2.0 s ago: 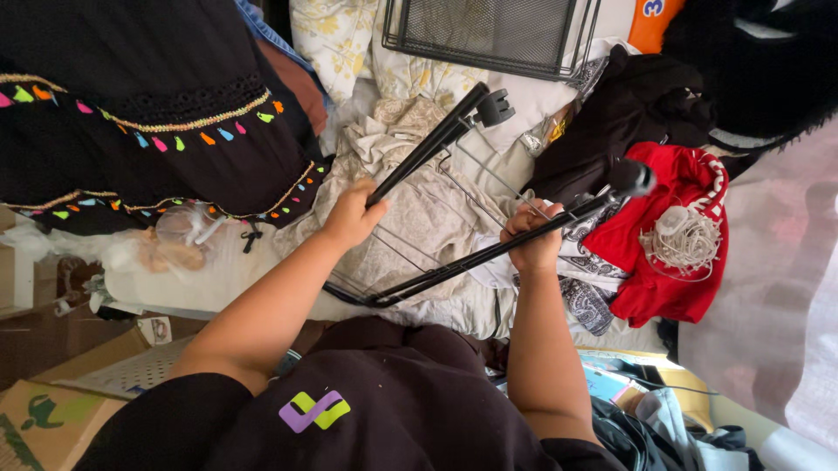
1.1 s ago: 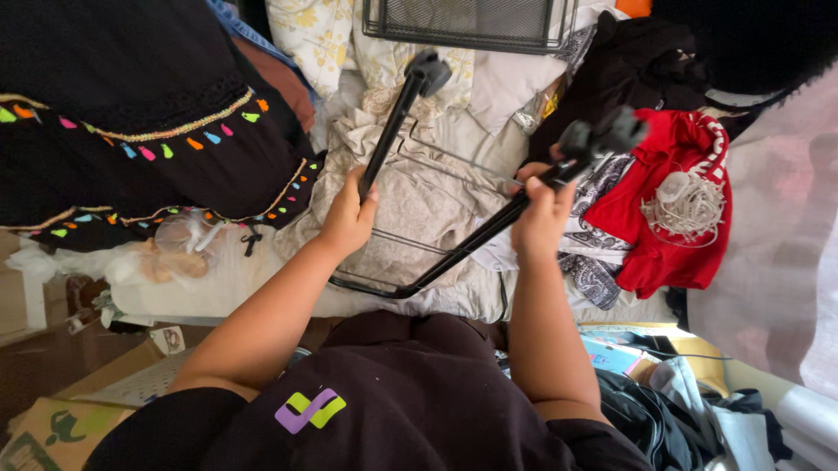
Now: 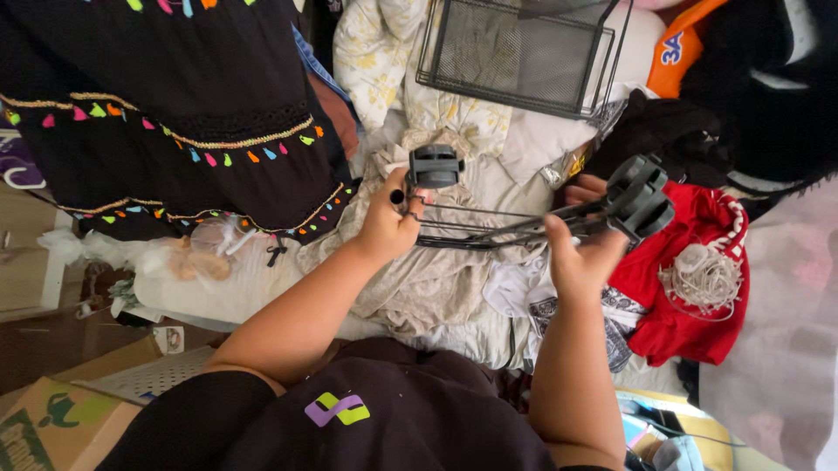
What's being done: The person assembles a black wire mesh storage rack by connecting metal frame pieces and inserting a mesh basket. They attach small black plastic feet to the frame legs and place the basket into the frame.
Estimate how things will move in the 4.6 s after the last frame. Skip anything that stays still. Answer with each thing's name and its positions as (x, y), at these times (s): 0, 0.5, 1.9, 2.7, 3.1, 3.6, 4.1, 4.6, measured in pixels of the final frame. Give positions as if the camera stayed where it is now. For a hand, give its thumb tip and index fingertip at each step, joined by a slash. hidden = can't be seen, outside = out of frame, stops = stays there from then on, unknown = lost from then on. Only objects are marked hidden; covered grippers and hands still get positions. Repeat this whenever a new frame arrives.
black U-shaped metal rack frames: (474, 229) (494, 266) (472, 261) (513, 254) (509, 239) (458, 223) (412, 212) (350, 203)
black plastic caster wheel: (435, 166) (515, 262) (463, 318) (687, 393) (720, 336) (586, 263) hidden hidden
black plastic caster wheel: (634, 181) (684, 273) (675, 340) (655, 247) (648, 211) (617, 159) (525, 162) (466, 193)
black plastic caster wheel: (644, 212) (699, 314) (679, 376) (655, 280) (646, 244) (607, 200) (510, 189) (433, 220)
left hand: (420, 195)/(425, 188) (483, 272)/(482, 253) (475, 283)/(465, 272) (449, 234)/(444, 239) (451, 208)/(439, 211) (413, 185)/(389, 192) (363, 197)/(324, 146) (479, 230)/(461, 199)
right hand: (552, 215)/(613, 182) (473, 271)/(501, 247) (452, 286)/(453, 294) (624, 310)/(665, 307) (763, 327)/(770, 306) (555, 261)/(586, 206) (479, 218)/(485, 195) (450, 237)/(459, 206)

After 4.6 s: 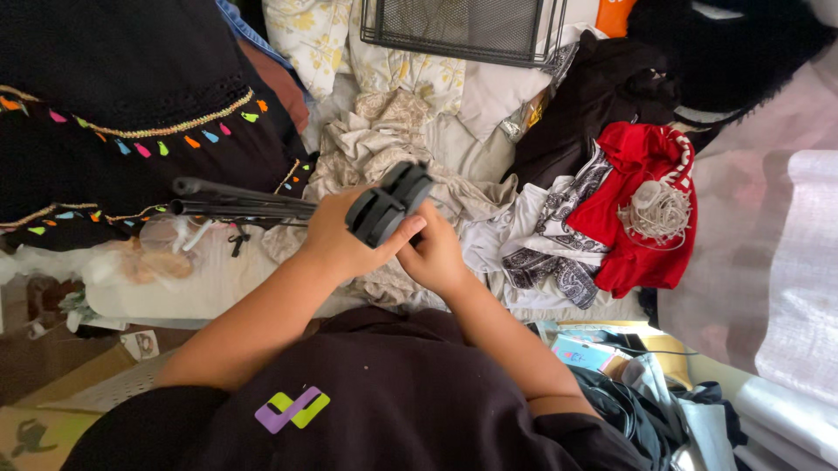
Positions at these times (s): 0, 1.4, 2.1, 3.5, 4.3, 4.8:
black U-shaped metal rack frames: (281, 209) (281, 196) (279, 241) (285, 261) (299, 266) (292, 264)
black plastic caster wheel: (407, 186) (422, 190) (380, 248) (410, 288) (403, 315) (397, 310)
black plastic caster wheel: (376, 217) (383, 219) (400, 260) (379, 310) (376, 326) (387, 322)
left hand: (424, 224)/(402, 193) (412, 221)/(393, 219) (397, 273)/(403, 252) (405, 312)/(428, 286) (409, 327)/(429, 308) (408, 323)/(437, 294)
right hand: (397, 232)/(402, 200) (484, 227)/(479, 227) (384, 247)/(370, 222) (384, 277)/(400, 263) (381, 299)/(392, 284) (382, 290)/(384, 280)

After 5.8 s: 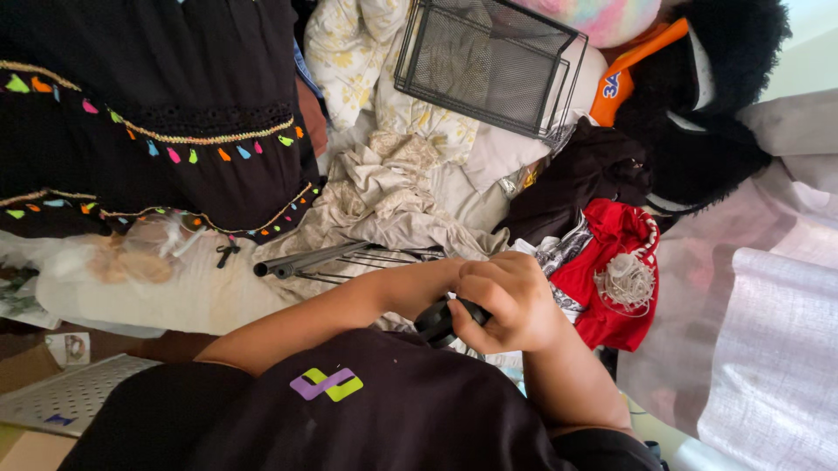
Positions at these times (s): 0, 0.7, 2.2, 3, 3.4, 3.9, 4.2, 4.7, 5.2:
black U-shaped metal rack frames: (360, 259) (348, 254) (358, 222) (402, 191) (364, 207) (352, 239) (344, 249) (343, 247) (383, 255)
black plastic caster wheel: (471, 311) (483, 254) (513, 238) (438, 267) stops
black plastic caster wheel: (436, 322) (468, 282) (387, 269) (416, 244) (418, 244) (457, 261) (452, 278) (441, 314) (622, 410)
left hand: (461, 323)/(485, 308) (472, 296)/(497, 262) (441, 258)/(423, 246) (464, 233)/(450, 221) (462, 239)/(445, 226) (472, 274)/(476, 247) (467, 288)/(473, 276) (464, 303)/(476, 295) (469, 323)/(483, 311)
right hand: (453, 300)/(464, 288) (464, 261)/(476, 226) (512, 243)/(519, 229) (446, 284)/(446, 270) (496, 266)/(497, 266) (433, 302)/(443, 246) (404, 299)/(399, 288) (407, 313)/(442, 316) (517, 380)/(533, 325)

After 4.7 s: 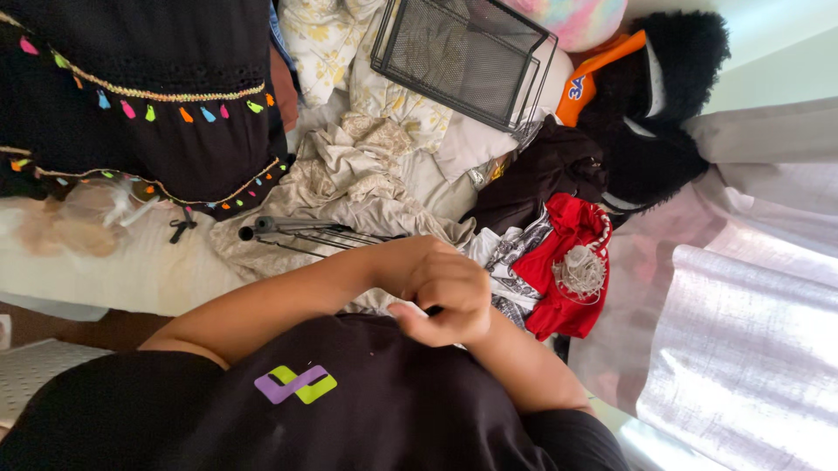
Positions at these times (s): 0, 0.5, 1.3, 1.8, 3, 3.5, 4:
black U-shaped metal rack frames: (327, 235) (367, 247) (343, 231) (319, 204) (371, 208) (468, 186) (487, 180)
black plastic caster wheel: (432, 310) (633, 414) (628, 287) (475, 254) hidden hidden hidden
left hand: (450, 300)/(462, 292) (451, 320)/(465, 309) (432, 272)/(429, 236) (406, 238)/(384, 226) (437, 240)/(423, 210) (383, 152)/(348, 84) (318, 190)/(308, 181)
right hand: (396, 308)/(433, 312) (525, 382)/(543, 326) (727, 293)/(671, 267) (488, 241)/(484, 240) (420, 239)/(429, 213) (512, 194)/(522, 186) (604, 227)/(597, 237)

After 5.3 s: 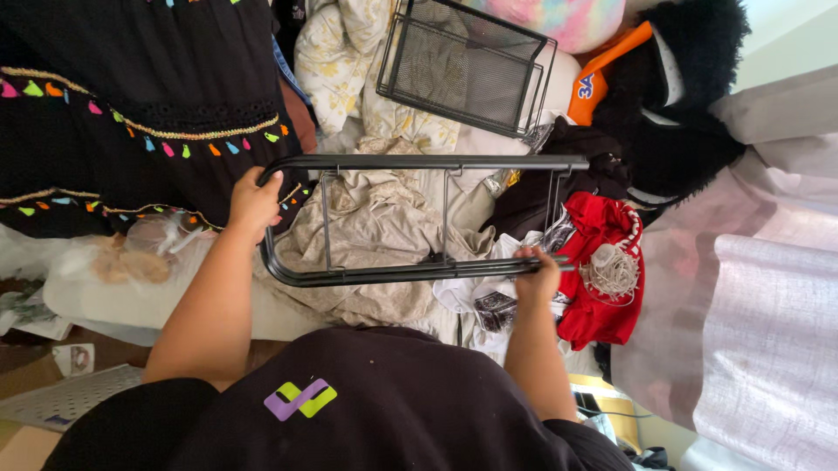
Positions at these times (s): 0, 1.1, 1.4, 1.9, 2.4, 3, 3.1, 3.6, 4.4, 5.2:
black U-shaped metal rack frames: (426, 220) (429, 220) (432, 219) (423, 225) (423, 237) (420, 234) (418, 235) (417, 237) (423, 226) (423, 226)
black wire mesh basket: (465, 68) (465, 68) (465, 68) (465, 68) (465, 68) (465, 68) (465, 68) (475, 75) (425, 205) (427, 226)
left hand: (281, 174)/(278, 178) (308, 167)/(303, 171) (327, 153)/(319, 151) (331, 165)/(321, 162) (335, 172)/(327, 174) (335, 186)/(319, 173) (335, 193)/(319, 181) (336, 199)/(324, 191) (330, 247)/(329, 230) (344, 247)/(338, 231)
right hand: (547, 244)/(540, 243) (591, 256)/(574, 258) (581, 262)/(561, 263) (532, 250)/(520, 262) (526, 268)/(530, 277) (521, 160)/(513, 172) (512, 145)/(502, 162) (493, 158)/(491, 151) (452, 283)/(454, 277) (485, 268)/(480, 269)

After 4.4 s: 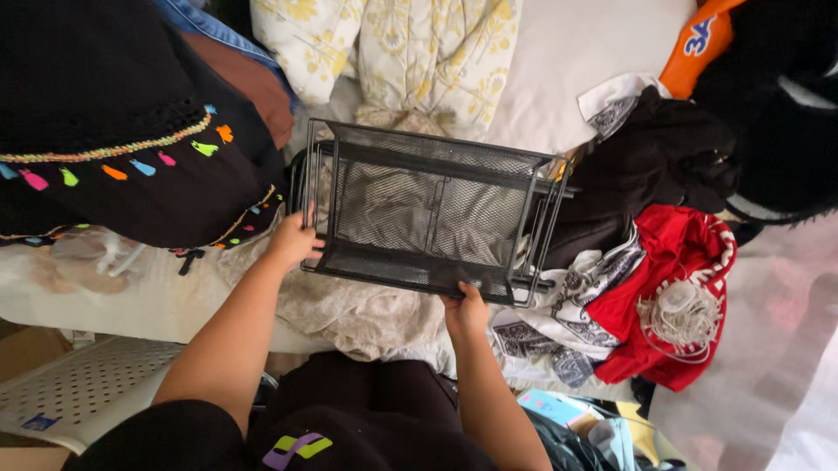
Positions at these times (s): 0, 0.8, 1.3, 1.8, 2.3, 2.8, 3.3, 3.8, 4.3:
black plastic caster wheel: hidden hidden hidden hidden (456, 319) (445, 272) (439, 259) (442, 251) (447, 254)
black plastic caster wheel: hidden hidden hidden hidden (471, 320) (461, 286) (468, 268) stops
left hand: (313, 230)/(312, 204) (334, 222)/(328, 198) (333, 232)/(326, 203) (330, 230)/(325, 210) (331, 229)/(316, 209) (430, 278)/(433, 258) (439, 270)/(446, 243) (437, 261)/(442, 239) (433, 261)/(445, 242)
right hand: (462, 284)/(466, 273) (505, 281)/(499, 274) (433, 271)/(462, 253) (422, 279)/(448, 261) (448, 331)/(456, 314) (450, 298)/(466, 275) (469, 269)/(475, 251) (477, 270)/(477, 248) (451, 318)/(463, 303)

